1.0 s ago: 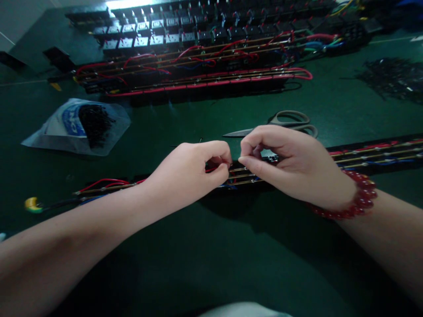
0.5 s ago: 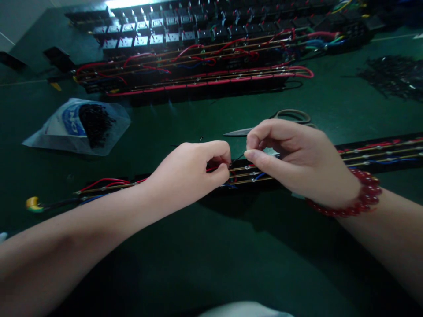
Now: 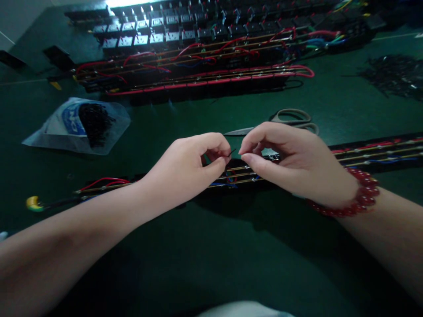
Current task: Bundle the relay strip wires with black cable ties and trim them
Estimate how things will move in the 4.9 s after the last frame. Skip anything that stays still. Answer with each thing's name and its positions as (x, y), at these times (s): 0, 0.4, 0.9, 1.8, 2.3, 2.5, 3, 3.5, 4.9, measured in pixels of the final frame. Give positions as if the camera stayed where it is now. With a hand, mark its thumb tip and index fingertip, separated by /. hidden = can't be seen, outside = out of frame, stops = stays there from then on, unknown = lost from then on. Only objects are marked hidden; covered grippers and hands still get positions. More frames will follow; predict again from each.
black cable tie: hidden hidden hidden hidden (201, 151) (201, 151) (203, 149) (194, 150) (225, 144)
left hand: (223, 158)/(228, 162) (221, 156)/(224, 162) (220, 155)/(224, 159) (219, 152)/(226, 152) (178, 145)/(181, 141) (180, 144)/(183, 142) (180, 146)/(180, 151) (180, 142)/(182, 145) (201, 156)/(199, 160)
right hand: (242, 156)/(242, 157) (242, 155)/(240, 162) (244, 157)/(241, 165) (248, 157)/(241, 167) (247, 155)/(241, 167) (248, 155)/(242, 167) (249, 155)/(240, 167) (246, 154)/(238, 165) (235, 140)/(240, 144)

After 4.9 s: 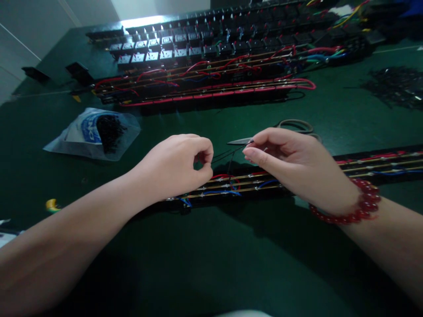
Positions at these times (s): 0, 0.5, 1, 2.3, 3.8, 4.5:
black cable tie: (229, 154) (229, 154) (230, 156) (237, 179) (243, 178) (239, 181)
left hand: (206, 165)/(204, 168) (206, 166)/(205, 169) (207, 167)/(207, 170) (220, 185)/(225, 190) (235, 193)/(233, 197) (234, 184)/(232, 191)
right hand: (239, 152)/(244, 154) (241, 151)/(243, 154) (244, 150)/(243, 150) (243, 163)/(242, 167) (240, 173)/(241, 177) (241, 176)/(243, 179)

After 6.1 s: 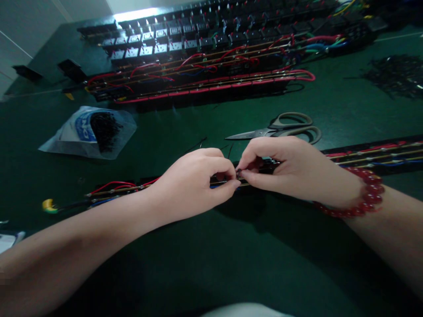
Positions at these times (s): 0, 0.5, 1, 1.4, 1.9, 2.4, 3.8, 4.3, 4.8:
black cable tie: (238, 175) (238, 175) (238, 175) (240, 176) (240, 176) (239, 173) (239, 173) (247, 168) (238, 177)
right hand: (240, 172)/(243, 177) (241, 173)/(244, 177) (240, 175)/(247, 178) (243, 175)/(249, 179) (245, 175)/(249, 181) (244, 168)/(243, 174) (242, 171)/(243, 178) (253, 150)/(254, 156) (240, 174)/(241, 181)

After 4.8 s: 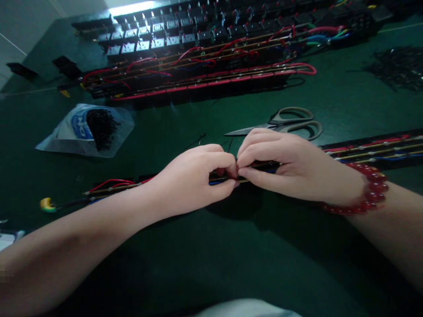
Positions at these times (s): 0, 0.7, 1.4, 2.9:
left hand: (234, 179)/(230, 183) (229, 181)/(229, 184) (230, 209)/(228, 216) (208, 178)/(195, 164)
right hand: (240, 170)/(240, 177) (247, 156)/(252, 163) (246, 157)/(244, 170) (246, 142)/(246, 151)

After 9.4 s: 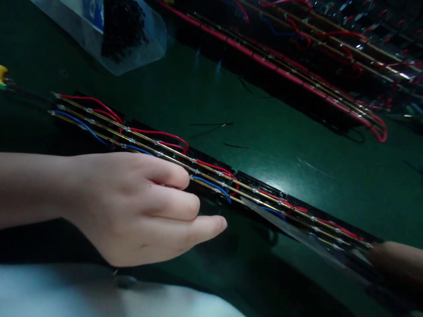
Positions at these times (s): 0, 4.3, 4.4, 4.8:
grey-handled scissors: hidden hidden (329, 201) (303, 164)
left hand: (186, 231)/(200, 246) (199, 176)/(220, 146) (198, 175)/(214, 152) (202, 176)/(201, 159)

